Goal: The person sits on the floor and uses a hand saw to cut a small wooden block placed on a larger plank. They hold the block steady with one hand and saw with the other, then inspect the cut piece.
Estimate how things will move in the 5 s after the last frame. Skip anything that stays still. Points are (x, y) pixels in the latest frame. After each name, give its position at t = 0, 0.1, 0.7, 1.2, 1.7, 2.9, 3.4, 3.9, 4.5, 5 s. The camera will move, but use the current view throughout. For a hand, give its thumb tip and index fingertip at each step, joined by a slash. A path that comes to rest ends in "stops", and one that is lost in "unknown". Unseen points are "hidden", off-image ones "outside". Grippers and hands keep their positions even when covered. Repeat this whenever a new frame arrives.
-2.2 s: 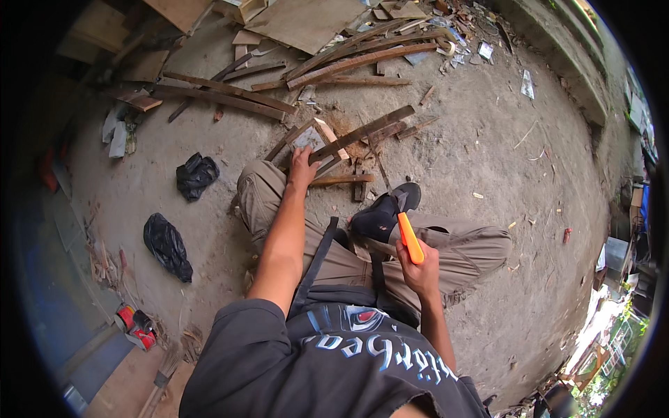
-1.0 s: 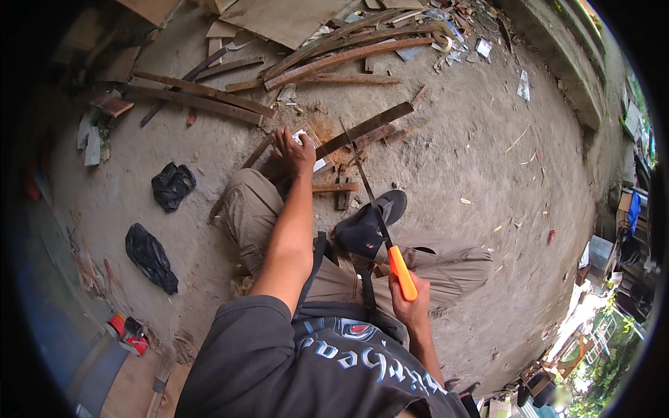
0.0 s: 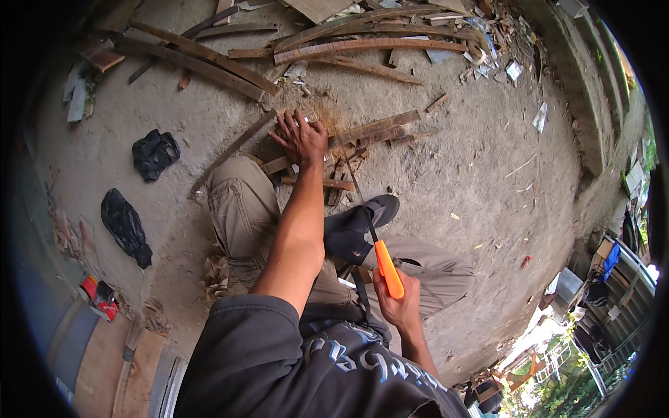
hand saw with orange handle: (370, 225) (372, 227) (370, 222) (379, 224) (372, 220) (368, 191) (357, 195) (374, 236) (357, 195) (371, 228)
right hand: (376, 276)/(381, 278) (378, 278)/(381, 279) (375, 286)/(381, 277) (388, 286)/(399, 274) (381, 283)/(393, 270) (383, 229)/(391, 231) (362, 239)/(370, 244) (378, 289)/(385, 290) (356, 243)/(359, 249) (376, 278)/(382, 282)

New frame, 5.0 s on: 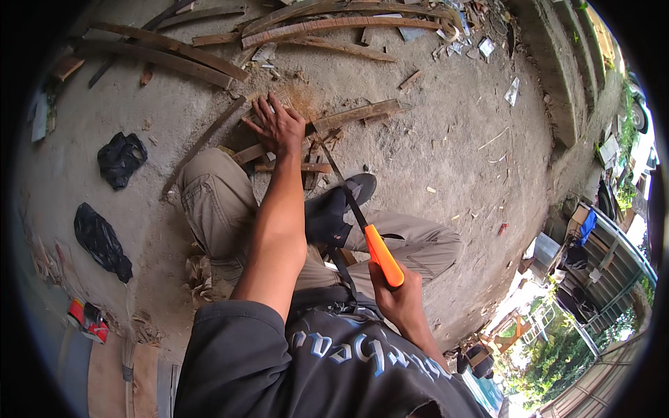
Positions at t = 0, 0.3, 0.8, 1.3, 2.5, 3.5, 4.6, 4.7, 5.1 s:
hand saw with orange handle: (358, 212) (337, 172) (395, 151) (393, 125) (387, 136) stops
long brown wooden strip: (255, 153) (256, 153) (251, 153) (243, 157) (219, 267) (211, 225) (229, 173) (203, 176) (196, 237)
short wooden offcut: (359, 114) (348, 109) (346, 106) (348, 105) (427, 267) (350, 189) (235, 223) (227, 212) (230, 243)
left hand: (288, 106)/(271, 91) (285, 106)/(270, 95) (280, 104)/(269, 92) (277, 101)/(266, 92) (329, 258)/(312, 238) (213, 163)/(249, 171) (248, 184)/(229, 163) (230, 173)/(206, 155) (176, 189)/(209, 180)
right hand: (370, 262)/(375, 266) (347, 215)/(349, 222) (378, 196)/(384, 203) (347, 158)/(360, 140) (341, 260)/(355, 234) (326, 146)/(320, 136) (263, 163)/(269, 144) (252, 168)/(265, 139) (241, 220)/(243, 182)

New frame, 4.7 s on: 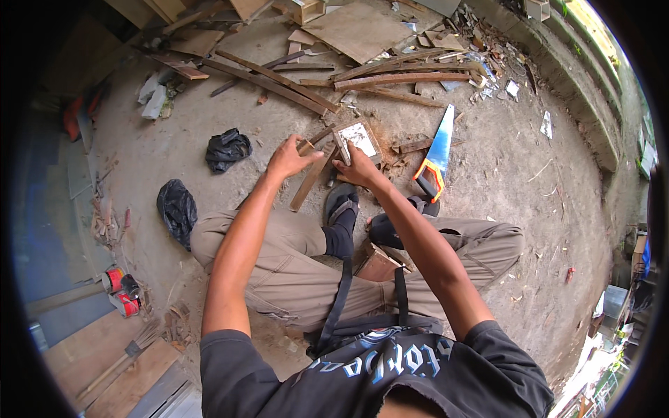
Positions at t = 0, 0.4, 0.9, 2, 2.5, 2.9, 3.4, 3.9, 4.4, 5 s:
long brown wooden strip: (299, 153) (289, 160) (346, 145) (362, 153) (374, 168) (370, 166) (383, 122) (422, 131) (411, 150) (411, 139)
short wooden offcut: (311, 180) (311, 185) (311, 185) (315, 147) (320, 169) stops
long dark wooden strip: (317, 138) (317, 138) (317, 138) (317, 138) (317, 138) (303, 148) (359, 125) (414, 130) (403, 150) (402, 139)
left hand: (321, 150)/(304, 142) (295, 107)/(312, 124) (286, 106)/(300, 110) (314, 153)/(306, 154) (301, 167)/(291, 155) (300, 163)/(297, 160) (363, 128)/(361, 127) (415, 119)/(411, 119) (405, 127)/(404, 130) (402, 130)/(400, 127)
right hand: (337, 158)/(348, 143) (323, 178)/(329, 162) (343, 167)/(354, 164) (366, 161)/(367, 162) (375, 177)/(376, 178) (373, 172)/(374, 174) (383, 129)/(386, 126) (425, 130)/(422, 126) (412, 133)/(407, 139) (411, 134)/(409, 135)

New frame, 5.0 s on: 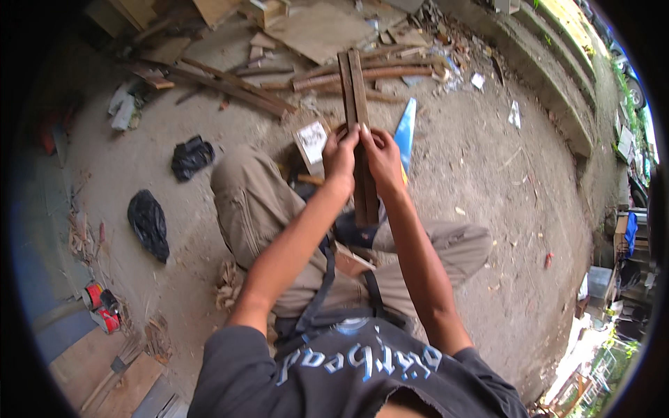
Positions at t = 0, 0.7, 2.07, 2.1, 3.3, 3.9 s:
long brown wooden strip: (364, 134) (377, 125) (361, 147) (360, 148) (354, 144) (378, 165)
long dark wooden strip: (352, 134) (377, 109) (354, 147) (353, 149) (331, 136) (362, 156)
left hand: (353, 126)/(352, 123) (366, 142)/(365, 129) (352, 124)/(359, 132) (351, 124)/(359, 132) (361, 128)/(364, 133) (388, 158)/(382, 151)
right hand: (362, 129)/(362, 131) (376, 150)/(378, 134) (358, 143)/(364, 135) (357, 143)/(364, 135) (353, 202)/(360, 171) (362, 196)/(381, 182)

